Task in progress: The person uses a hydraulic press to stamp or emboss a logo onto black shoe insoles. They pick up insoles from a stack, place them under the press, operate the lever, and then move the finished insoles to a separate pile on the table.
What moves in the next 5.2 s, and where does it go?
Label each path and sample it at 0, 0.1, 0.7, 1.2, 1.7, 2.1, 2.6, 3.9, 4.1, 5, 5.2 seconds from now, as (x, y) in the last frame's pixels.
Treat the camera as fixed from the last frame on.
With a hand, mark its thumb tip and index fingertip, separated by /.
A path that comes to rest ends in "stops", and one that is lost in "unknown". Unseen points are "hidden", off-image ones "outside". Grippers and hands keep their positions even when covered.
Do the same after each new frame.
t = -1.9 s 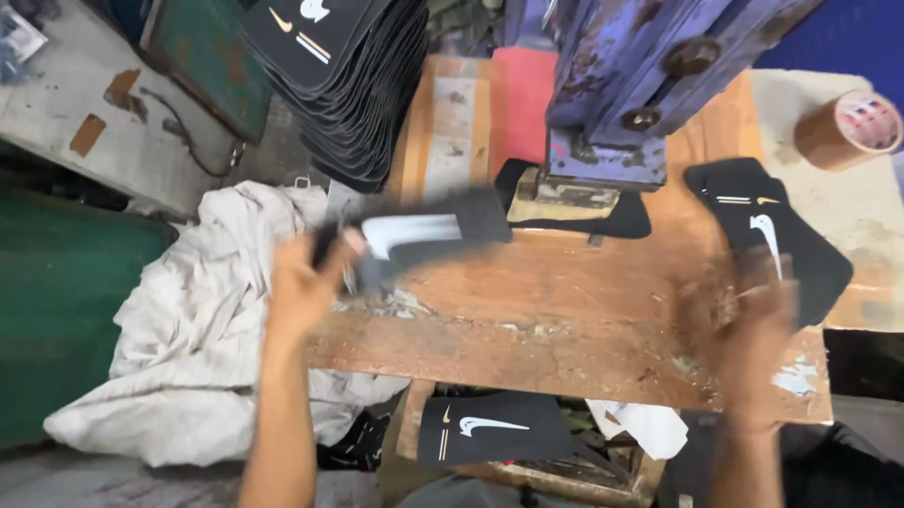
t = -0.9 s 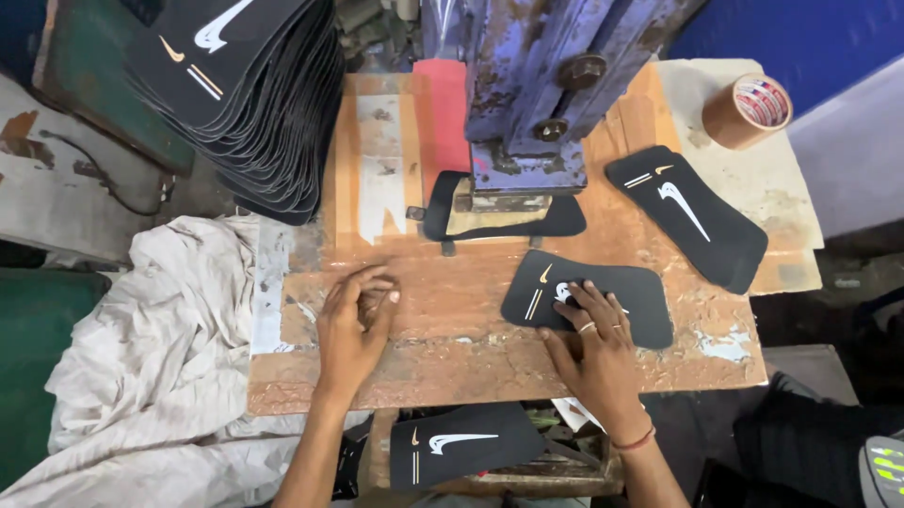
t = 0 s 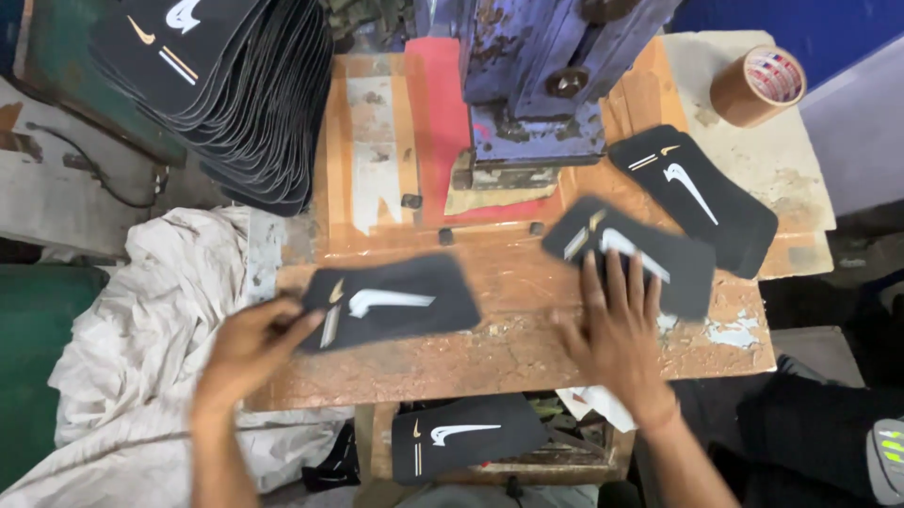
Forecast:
black insole with white logo: (388, 301) (376, 322) (379, 319) (375, 314) (327, 242) (173, 29) stops
black insole with white logo: (630, 257) (607, 215) (496, 195) (498, 194) (498, 194) (498, 194) (498, 194) (377, 326) (385, 318) stops
black insole with white logo: (695, 199) (695, 199) (695, 199) (695, 199) (695, 199) (700, 188) (593, 283) (568, 197) (499, 194) (493, 199) (492, 198)
left hand: (325, 318)/(320, 311) (316, 341)/(315, 332) (313, 296)/(325, 332) (306, 285)/(322, 326) (261, 258)/(253, 264) (139, 64)/(25, 11) (392, 283)/(379, 252) (324, 335)/(319, 335) (338, 321)/(337, 328) (315, 287)/(321, 334) (312, 287)/(324, 333)
right hand: (549, 317)/(588, 255) (529, 274)/(566, 211) (444, 293)/(454, 233) (492, 355)/(495, 302) (604, 266)/(630, 230) (700, 217)/(709, 206) (554, 319)/(569, 294) (493, 267)/(526, 203) (448, 285)/(458, 222) (432, 277)/(442, 228) (432, 278)/(442, 229)

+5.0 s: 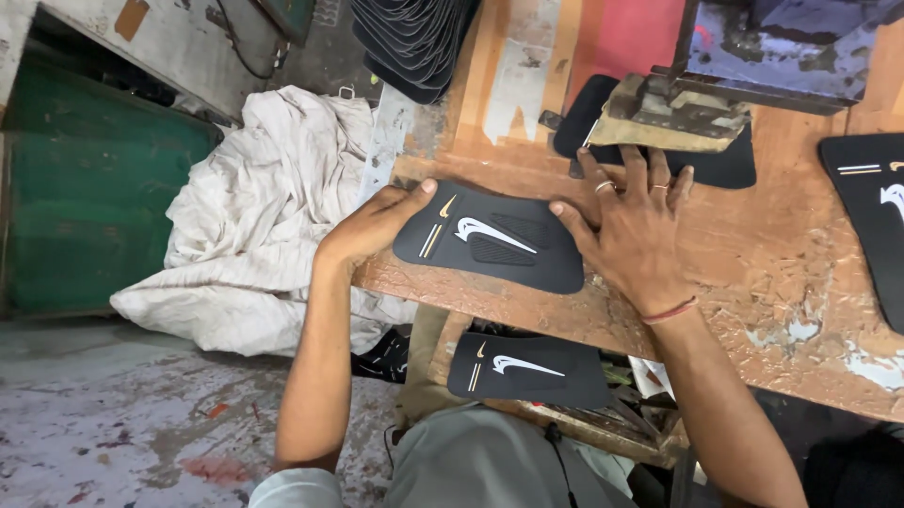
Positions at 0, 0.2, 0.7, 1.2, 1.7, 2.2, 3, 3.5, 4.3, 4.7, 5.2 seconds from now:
black insole with white logo: (489, 237) (489, 236) (490, 238) (494, 242) (491, 238) (507, 254) stops
black insole with white logo: (654, 141) (654, 140) (656, 140) (660, 146) (659, 139) (671, 141) (667, 141) (667, 138) (671, 149) (670, 149) (674, 158)
left hand: (431, 185)/(421, 235) (429, 185)/(425, 235) (430, 186)/(429, 234) (428, 195)/(438, 229) (425, 189)/(430, 233) (503, 154)/(494, 102) (548, 127)/(550, 111) (545, 130)/(549, 109) (557, 151)/(578, 128) (553, 144)/(575, 127) (526, 113)/(544, 85)
right hand: (555, 211)/(583, 160) (554, 211)/(582, 161) (553, 209)/(578, 161) (559, 211)/(582, 163) (556, 208)/(580, 162) (563, 210)/(587, 161) (560, 209)/(584, 160) (561, 209)/(584, 159) (561, 217)/(588, 166) (564, 218)/(590, 165) (533, 259)/(549, 263)

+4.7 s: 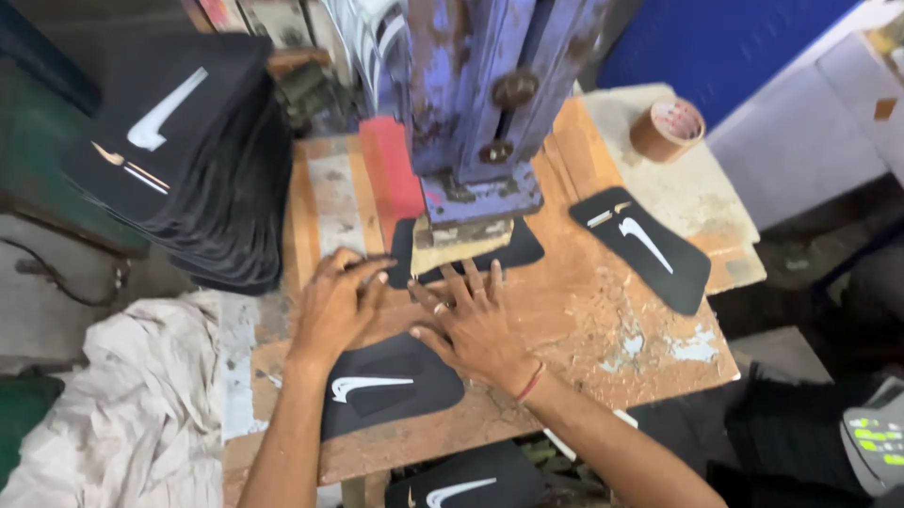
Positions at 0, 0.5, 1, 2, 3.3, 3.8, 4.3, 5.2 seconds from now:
black insole with white logo: (381, 385) (381, 385) (381, 385) (381, 385) (381, 385) (386, 394) (207, 279) (139, 153)
black insole with white logo: (643, 247) (643, 247) (643, 247) (643, 247) (643, 247) (643, 247) (643, 247) (536, 335)
left hand: (380, 282)/(391, 263) (349, 269)/(353, 245) (337, 266)/(339, 244) (475, 494)/(494, 487) (379, 297)/(393, 270) (389, 396)/(368, 364) (183, 261)/(168, 278) (386, 362)/(371, 337)
right hand: (415, 333)/(415, 285) (406, 377)/(420, 375) (419, 342)/(430, 341) (442, 309)/(457, 312) (427, 340)/(430, 289) (491, 392)/(488, 347) (595, 299)/(614, 259) (516, 367)/(530, 345)

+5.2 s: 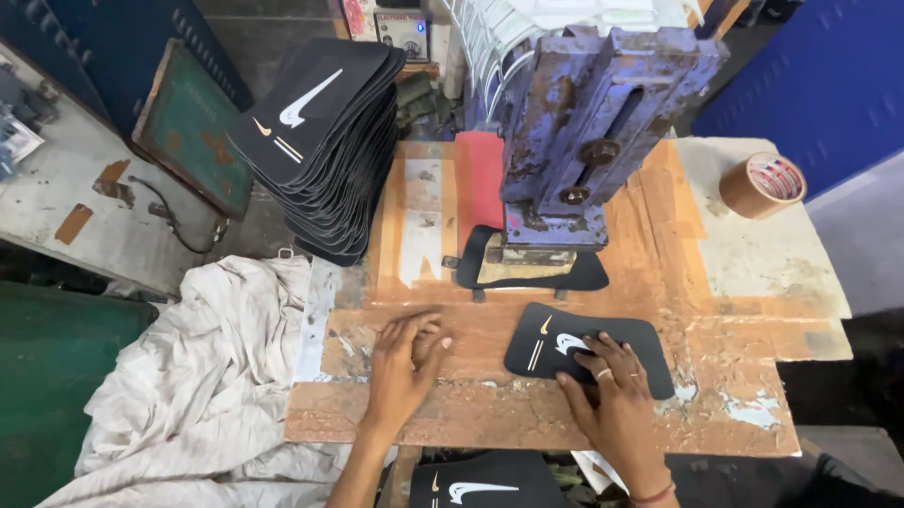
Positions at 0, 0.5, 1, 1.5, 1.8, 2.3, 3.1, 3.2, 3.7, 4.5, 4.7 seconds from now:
black insole with white logo: (531, 264) (531, 264) (539, 260) (417, 386) (419, 379) (419, 379) (392, 320) (314, 189) (302, 101) stops
black insole with white logo: (589, 350) (591, 347) (588, 349) (543, 263) (530, 262) stops
left hand: (445, 342)/(436, 316) (442, 339)/(431, 308) (472, 264)/(457, 267) (372, 385)/(369, 381) (378, 377)/(375, 389) (361, 356)/(376, 372) (334, 333)/(325, 313) (275, 233)/(241, 204) (358, 310)/(352, 289) (414, 341)/(405, 312) (433, 310)/(415, 274)
right hand: (563, 376)/(581, 359) (564, 372)/(579, 355) (535, 411)/(554, 360) (495, 327)/(515, 272) (471, 338)/(485, 282) (492, 364)/(498, 313) (534, 405)/(536, 362) (533, 404)/(536, 362) (537, 391)/(541, 359) (559, 377)/(557, 366) (558, 380)/(558, 369)

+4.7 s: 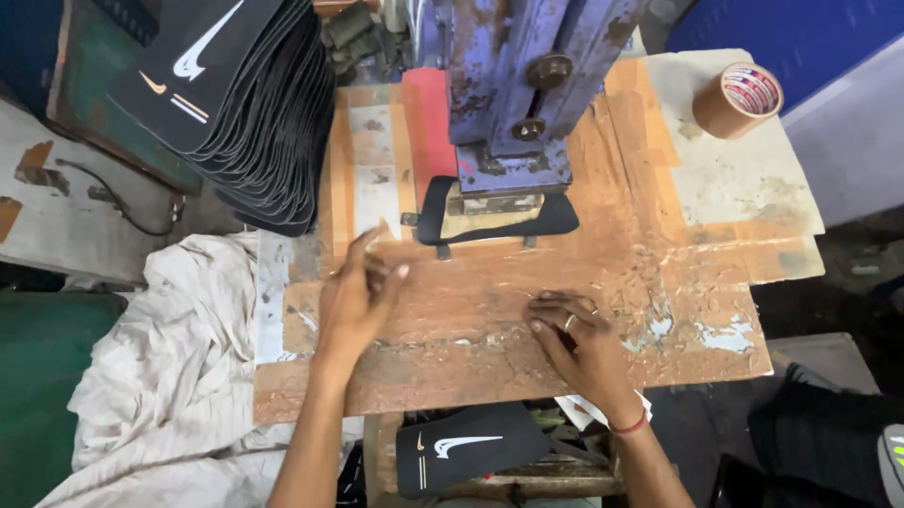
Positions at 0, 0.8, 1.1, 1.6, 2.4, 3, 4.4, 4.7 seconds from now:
black insole with white logo: (497, 213) (390, 332) (311, 210) (186, 54) stops
black insole with white logo: hidden hidden hidden outside outside hidden (626, 283) (626, 266)
left hand: (398, 268)/(374, 231) (344, 349)/(340, 334) (270, 245)/(266, 259) outside outside unknown
right hand: (534, 323)/(534, 313) (533, 319)/(530, 310) (536, 319)/(533, 310) (542, 316)/(538, 308) (536, 313)/(534, 305) (538, 317)/(536, 309) (614, 299)/(642, 264) (536, 315)/(584, 260)

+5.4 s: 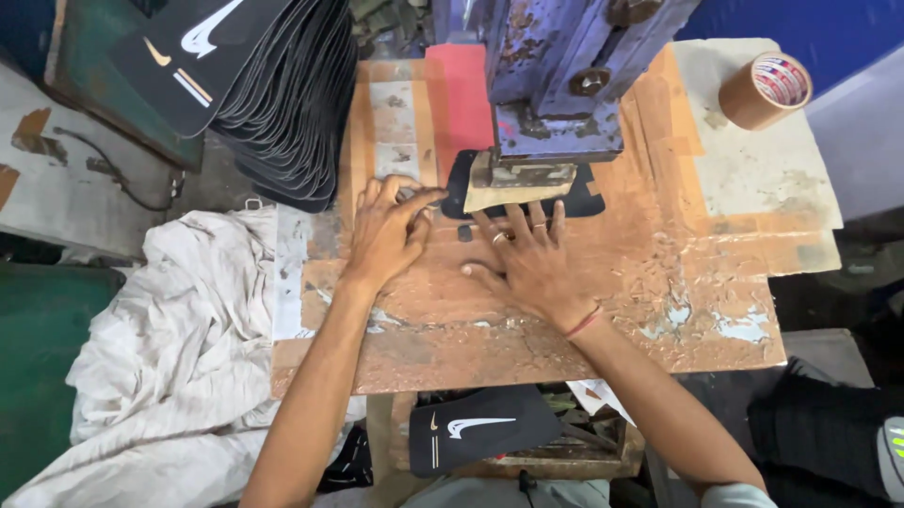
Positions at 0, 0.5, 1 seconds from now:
right hand: (466, 269)/(476, 210) (459, 276)/(471, 218) (505, 295)/(510, 245)

